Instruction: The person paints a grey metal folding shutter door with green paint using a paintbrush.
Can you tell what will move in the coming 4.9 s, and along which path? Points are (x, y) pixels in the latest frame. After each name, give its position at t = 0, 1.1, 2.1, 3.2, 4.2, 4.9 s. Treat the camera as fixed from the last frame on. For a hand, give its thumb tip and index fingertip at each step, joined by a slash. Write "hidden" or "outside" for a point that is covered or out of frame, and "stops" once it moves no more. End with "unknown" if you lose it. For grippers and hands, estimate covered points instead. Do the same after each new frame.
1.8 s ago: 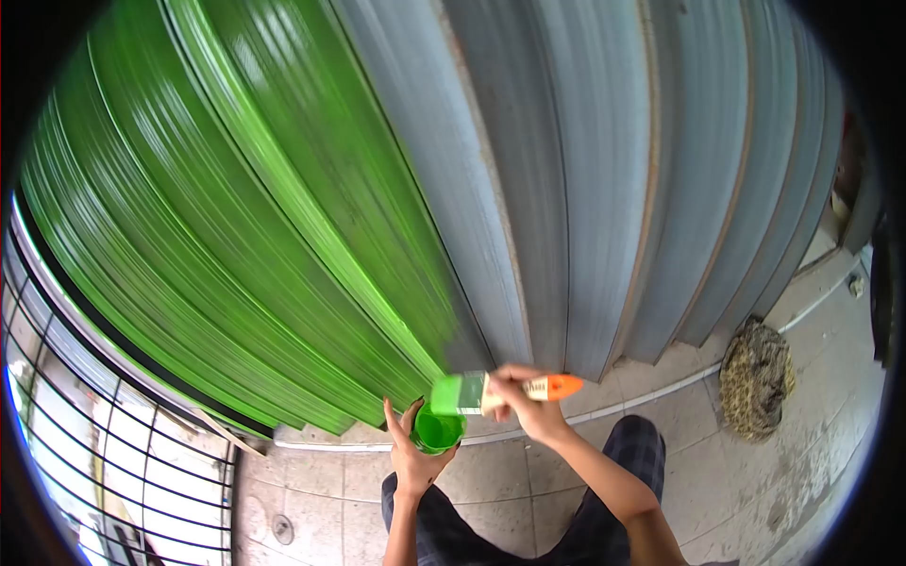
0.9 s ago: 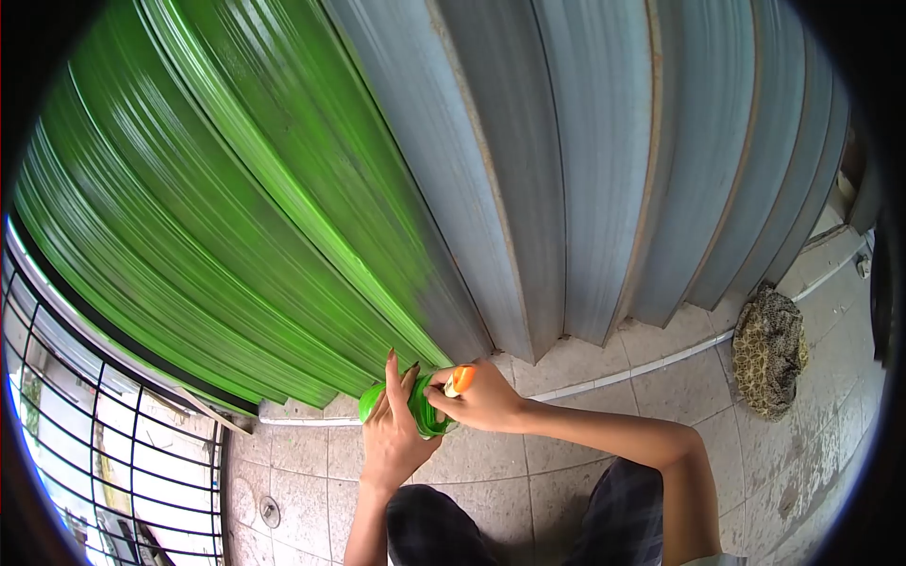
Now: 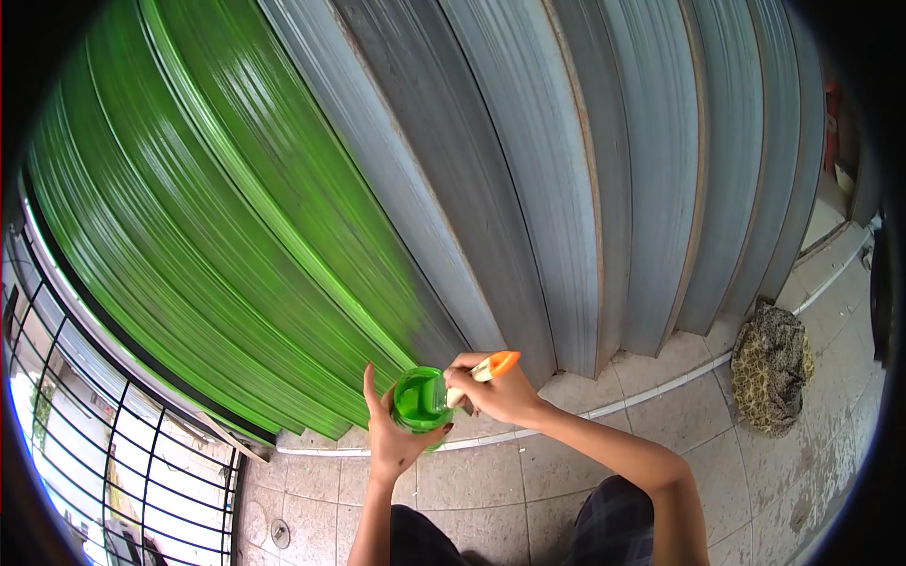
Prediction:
paintbrush with orange-tipped handle: (464, 382) (445, 292) (434, 411) (437, 414) (441, 298) (449, 308)
plastic jar of green paint: (422, 405) (386, 418) (391, 430) (401, 425) stops
left hand: (446, 424)/(371, 368) (402, 430)/(327, 394) (418, 444)/(370, 391) (420, 444)/(353, 392) stops
right hand: (447, 375)/(447, 385) (437, 270)/(432, 278) (413, 407)/(424, 409) (422, 400)/(428, 411) (431, 272)/(431, 288) (437, 283)/(438, 301)

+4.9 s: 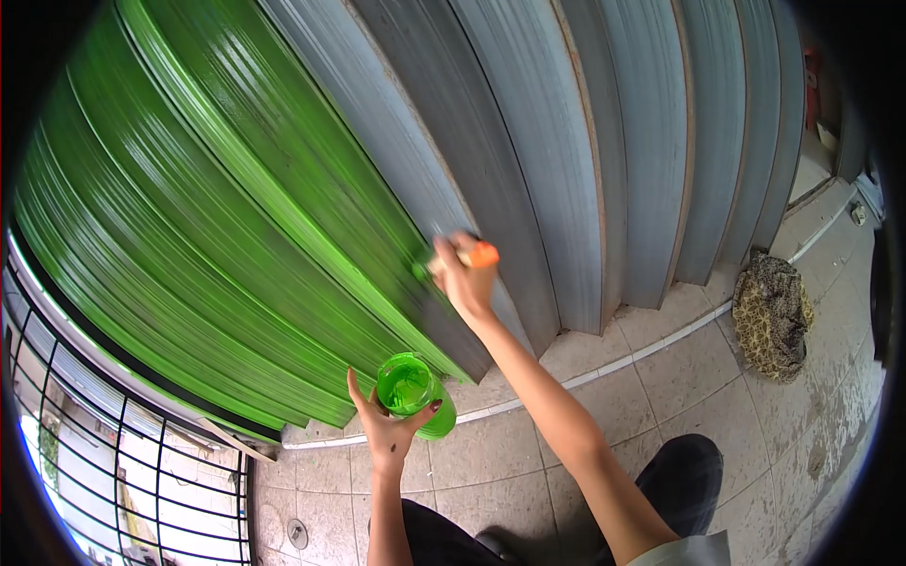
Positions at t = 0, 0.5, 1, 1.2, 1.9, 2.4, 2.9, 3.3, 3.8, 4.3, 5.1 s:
paintbrush with orange-tipped handle: (452, 262) (468, 300) (400, 187) (426, 265) (448, 298) (487, 342) (466, 387) (460, 399) (459, 398) (475, 384) (495, 363)
plastic jar of green paint: (413, 393) (413, 395) (410, 395) (407, 395) (407, 398) (411, 396) (426, 413) (421, 414) (420, 412) (424, 403) (414, 402)
left hand: (432, 406)/(351, 371) (434, 409)/(352, 371) (429, 408)/(348, 371) (429, 410)/(345, 371) (428, 412)/(346, 375) (429, 417)/(355, 368) (445, 433)/(394, 367) (440, 433)/(399, 368) (440, 431)/(401, 367) (445, 425)/(368, 369) unknown
right hand: (438, 237)/(440, 257) (464, 291)/(465, 303) (387, 160)/(383, 185) (419, 251)/(416, 265) (446, 286)/(443, 303) (486, 322)/(480, 340) (437, 381)/(450, 398) (442, 393)/(452, 409) (445, 398)/(445, 402) (456, 371)/(457, 388) (491, 347)/(486, 352)

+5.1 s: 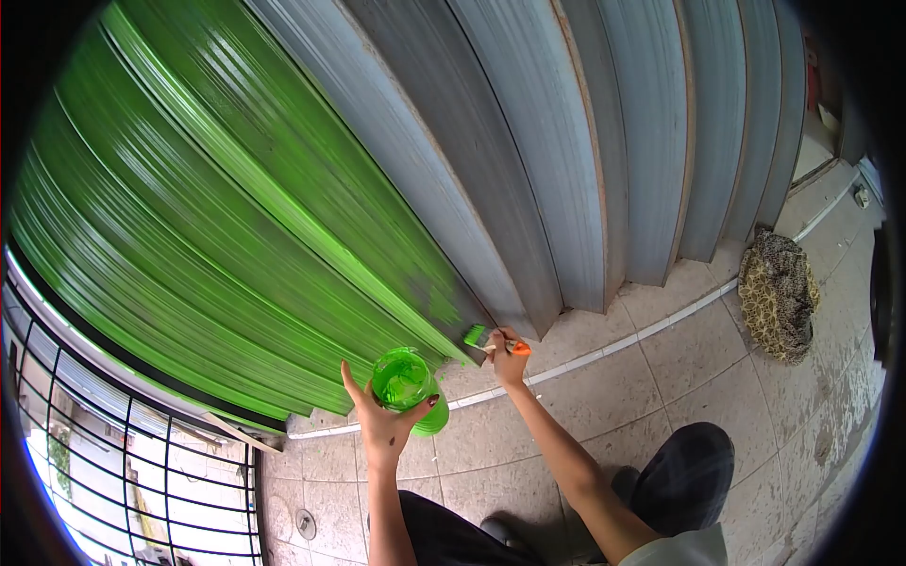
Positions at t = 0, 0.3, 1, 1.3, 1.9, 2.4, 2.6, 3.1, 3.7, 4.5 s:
paintbrush with orange-tipped handle: (495, 344) (443, 261) (457, 245) (494, 319) (466, 282) (457, 254) (475, 300) (420, 267) (425, 280) (423, 288)
right hand: (491, 327)/(486, 333) (443, 250)/(434, 256) (459, 232)/(449, 238) (493, 308)/(491, 310) (463, 274)/(457, 281) (457, 245)/(450, 248) (475, 292)/(469, 295) (420, 250)/(411, 254) (417, 261)/(412, 268) (417, 275)/(410, 282)

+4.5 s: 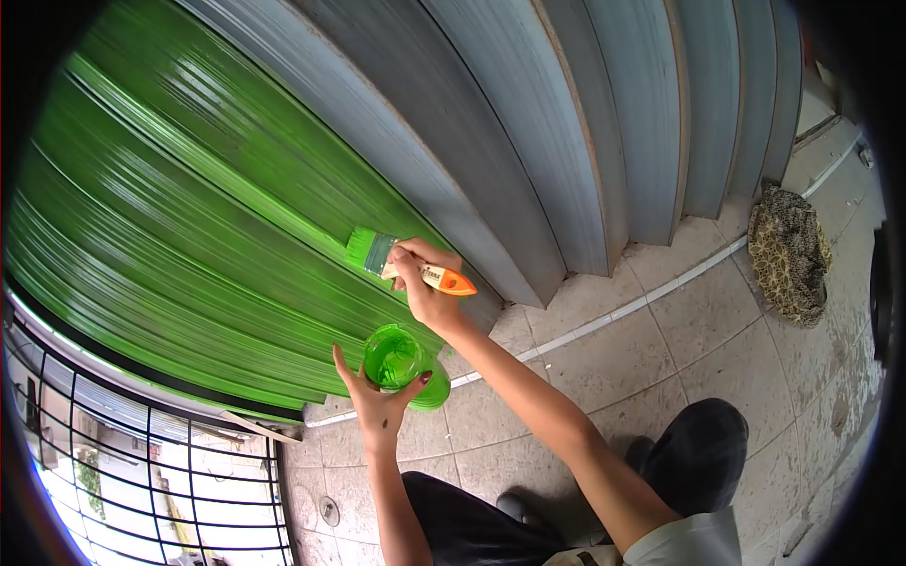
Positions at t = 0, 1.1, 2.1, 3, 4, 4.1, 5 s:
paintbrush with orange-tipped handle: (406, 265) (490, 330) (437, 287) (480, 330) (460, 340) (458, 345) (438, 360)
left hand: (424, 378)/(338, 347) (420, 378)/(336, 346) (415, 381)/(333, 351) (413, 387)/(330, 357) (442, 382)/(379, 333) (442, 380)/(381, 332) (440, 383)/(374, 337)
right hand: (399, 251)/(393, 260) (492, 317)/(489, 322) (432, 280)/(429, 284) (478, 325)/(474, 327) (431, 339)/(447, 350) (428, 342)/(443, 352) (420, 363)/(440, 366)

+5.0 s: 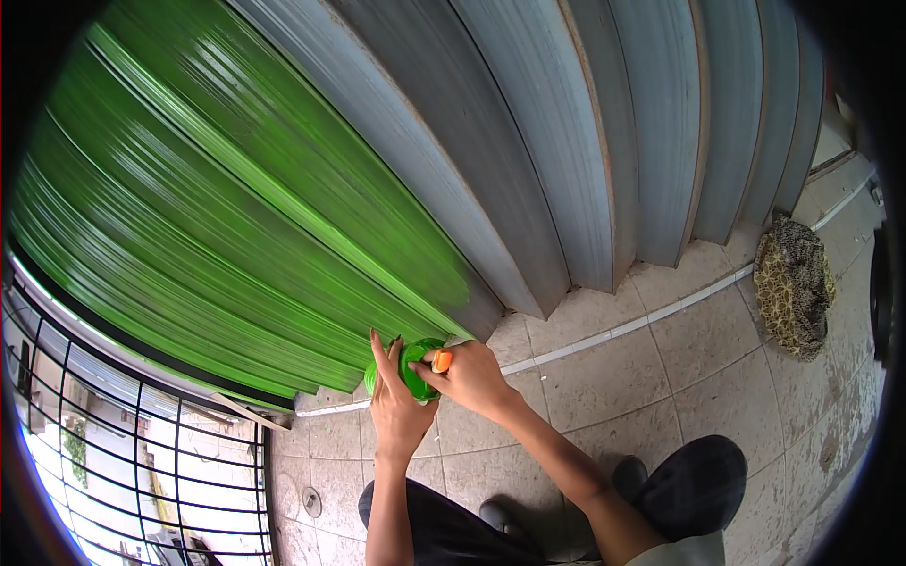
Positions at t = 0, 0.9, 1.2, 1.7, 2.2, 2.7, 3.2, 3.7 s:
paintbrush with orange-tipped handle: (433, 364) (492, 307) (489, 318) (473, 312) (475, 323) (507, 347) (496, 352) (497, 337)
plastic jar of green paint: (409, 369) (387, 371) (391, 369) (394, 366) (403, 367) (415, 362) (423, 356) (421, 357)
left hand: (433, 387)/(371, 335) (400, 382)/(319, 355) (407, 382)/(324, 354) (407, 379)/(327, 350) (417, 382)/(334, 347) (426, 377)/(346, 342) (435, 370)/(356, 335) (434, 370)/(355, 335)
right hand: (414, 366)/(434, 371) (486, 301)/(481, 301) (488, 314)/(483, 314) (471, 307)/(464, 308) (469, 314)/(462, 315) (505, 339)/(499, 341) (497, 344)/(492, 346) (496, 330)/(489, 332)

